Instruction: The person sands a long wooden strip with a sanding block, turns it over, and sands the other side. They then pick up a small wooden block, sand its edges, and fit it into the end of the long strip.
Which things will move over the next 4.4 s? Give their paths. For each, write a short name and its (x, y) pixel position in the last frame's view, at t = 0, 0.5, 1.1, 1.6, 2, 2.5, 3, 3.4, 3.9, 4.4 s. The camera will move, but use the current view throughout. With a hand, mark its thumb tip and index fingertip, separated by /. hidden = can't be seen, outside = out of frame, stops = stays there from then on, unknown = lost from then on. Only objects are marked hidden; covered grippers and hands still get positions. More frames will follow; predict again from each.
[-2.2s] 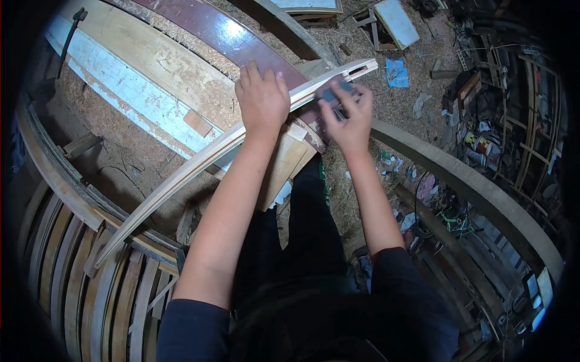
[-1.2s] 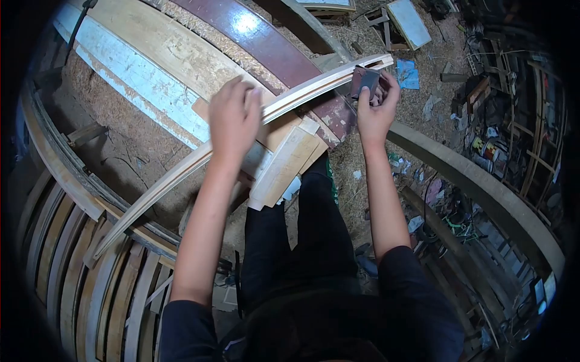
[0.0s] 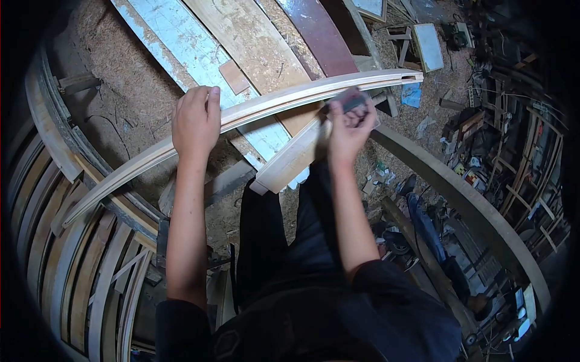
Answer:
long grooved wooden strip: (204, 129) (199, 132) (167, 149) (148, 159) (146, 173) (133, 177) (138, 160) (144, 155) (150, 152) (144, 163)
dark sanding block: (351, 102) (305, 116) (259, 106) (214, 134) (177, 158) (158, 163) (181, 151) (185, 147) (194, 145) (182, 155)
left hand: (216, 89)/(210, 94) (212, 90)/(208, 92) (166, 160)/(141, 153) (145, 173)/(130, 190) (199, 182)/(195, 181) (197, 179)/(198, 182) (199, 175)/(202, 179) (200, 175)/(203, 179) (200, 174)/(202, 179) (187, 176)/(185, 180)
right hand: (332, 104)/(363, 97) (288, 124)/(318, 103) (278, 121)/(253, 111) (237, 139)/(208, 142) (197, 153)/(172, 165) (172, 163)/(154, 165) (199, 152)/(175, 158) (205, 148)/(179, 157) (213, 146)/(186, 156) (191, 154)/(166, 147)

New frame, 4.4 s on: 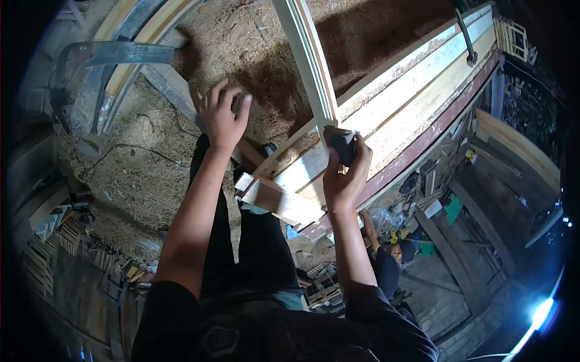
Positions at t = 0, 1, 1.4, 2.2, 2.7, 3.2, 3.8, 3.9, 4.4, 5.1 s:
long grooved wooden strip: (310, 63) (304, 50) (294, 31) (307, 108) (316, 134) (310, 98) (301, 42) (290, 24) outside outside
dark sanding block: (340, 143) (337, 108) (347, 122) (361, 215) (358, 219) (358, 203) (348, 166) (346, 137) outside (153, 327)
left hand: (252, 98)/(235, 87) (320, 42)/(300, 34) (317, 41)/(298, 26) (361, 66)/(352, 38) (372, 129)/(364, 118) (371, 126)/(362, 118) (347, 131)/(360, 103) (254, 109)/(289, 75) unknown
right hand: (336, 149)/(360, 136) (332, 114)/(350, 100) (343, 127)/(357, 109) (357, 222)/(365, 211) (351, 228)/(360, 220) (351, 213)/(362, 205) (341, 179)/(349, 167) (337, 152)/(346, 137) outside (157, 320)/(155, 311)

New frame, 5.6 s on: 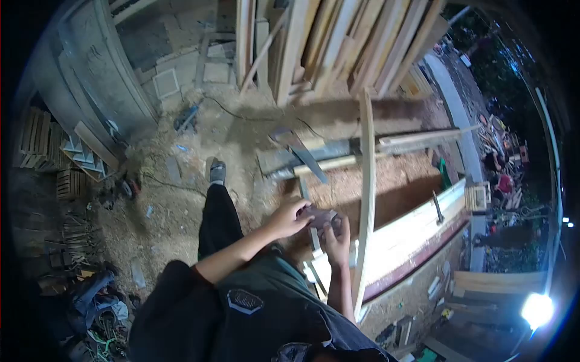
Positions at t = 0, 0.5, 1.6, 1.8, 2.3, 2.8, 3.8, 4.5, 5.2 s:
long grooved wooden strip: (369, 181) (369, 181) (369, 181) (369, 181) (368, 187) (354, 195) (352, 196) (352, 196) (354, 182)
dark sanding block: (320, 217) (211, 91) (367, 71) (368, 89) (375, 114) (379, 115) (378, 127) (378, 150) (376, 102)
left hand: (311, 217)/(311, 206) (198, 97)/(201, 97) (329, 37)/(331, 38) (361, 47)/(362, 49) (375, 92)/(378, 97) (365, 106)/(376, 117) (367, 111)/(372, 119) (364, 107)/(371, 116) (361, 88)/(367, 103)
right hand: (325, 224)/(330, 215) (212, 93)/(219, 86) (377, 76)/(368, 72) (376, 93)/(368, 89) (374, 107)/(375, 119) (375, 108)/(381, 119) (375, 122)/(381, 131) (375, 144)/(380, 153) (372, 95)/(378, 103)

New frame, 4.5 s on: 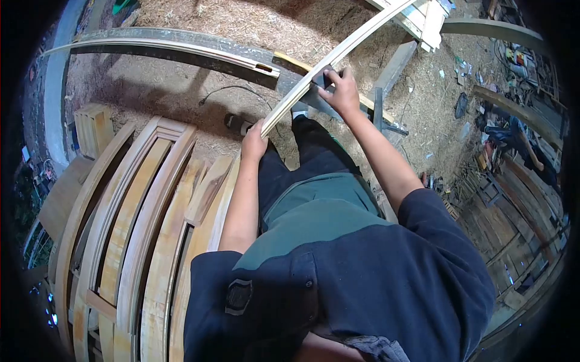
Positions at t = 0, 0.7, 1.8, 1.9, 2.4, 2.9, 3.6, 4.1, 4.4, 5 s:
long grooved wooden strip: (349, 45) (331, 58) (337, 54) (342, 52) (344, 51) (373, 32) (400, 15) (413, 6) (417, 3) (410, 5)
dark sanding block: (324, 78) (260, 140) (261, 140) (260, 140) (275, 128) (323, 78) (386, 25) (415, 3) outside (412, 3)
left hand: (267, 137)/(261, 119) (250, 164)/(248, 138) (239, 160)/(251, 141) (240, 160)/(251, 141) (251, 154)/(253, 136) (281, 122)/(280, 102) (353, 59)/(353, 38) (368, 43)/(367, 25) (364, 42)/(365, 26) (360, 43)/(359, 28)
right hand: (322, 89)/(327, 73) (258, 154)/(259, 139) (264, 153)/(260, 135) (265, 154)/(257, 136) (276, 141)/(272, 124) (320, 90)/(323, 71) (386, 33)/(393, 19) (414, 7)/outside outside (412, 7)/outside

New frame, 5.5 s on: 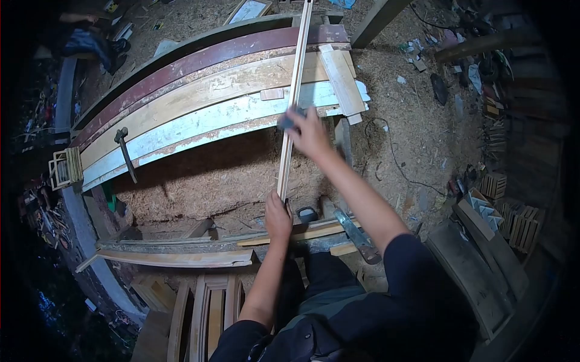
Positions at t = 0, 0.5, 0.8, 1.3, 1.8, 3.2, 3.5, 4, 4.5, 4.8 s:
long grooved wooden strip: (290, 127) (290, 122) (290, 120) (289, 111) (287, 151) (278, 215) stops
dark sanding block: (290, 119) (313, 96) stops
short wooden block with tenons: (342, 81) (342, 81) (339, 80) (343, 114) (290, 270) (231, 349) outside outside outside outside
left hand: (284, 204)/(274, 190) (285, 203)/(275, 191) (284, 204)/(274, 191) (286, 204)/(274, 193) (258, 266)/(274, 248) (230, 357)/(224, 346) outside outside outside outside
right hand: (288, 133)/(288, 113) (309, 108)/(318, 99) (341, 111)/(356, 99) (334, 148)/(349, 136) (313, 308)/(313, 278) outside/(246, 355) outside/(265, 360) outside/(279, 359) outside outside

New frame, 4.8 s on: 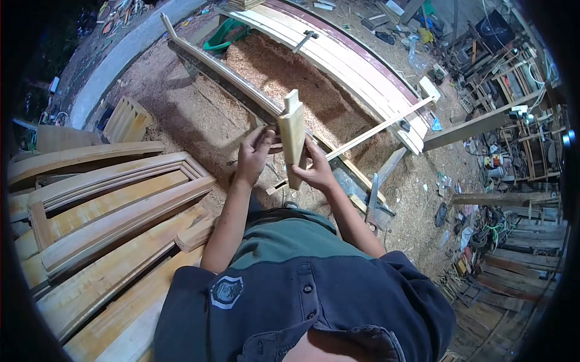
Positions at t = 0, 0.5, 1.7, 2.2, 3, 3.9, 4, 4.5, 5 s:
short wooden block with tenons: (292, 138) (250, 114) (191, 55) (238, 58) (259, 88) (272, 90) (270, 87) (266, 88) (277, 117)
left hand: (274, 132)/(277, 130) (234, 99)/(236, 98) (177, 50)/(179, 51) (232, 48)/(236, 46) (254, 75)/(258, 68) (267, 82)/(273, 74) (266, 87)/(272, 70) (249, 103)/(279, 77) (263, 117)/(299, 105)
right hand: (291, 168)/(303, 132) (262, 107)/(245, 114) (206, 54)/(208, 58) (242, 75)/(248, 73) (258, 112)/(271, 111) (261, 123)/(282, 108) (260, 121)/(283, 106) (266, 108)/(291, 91) (278, 122)/(289, 111)

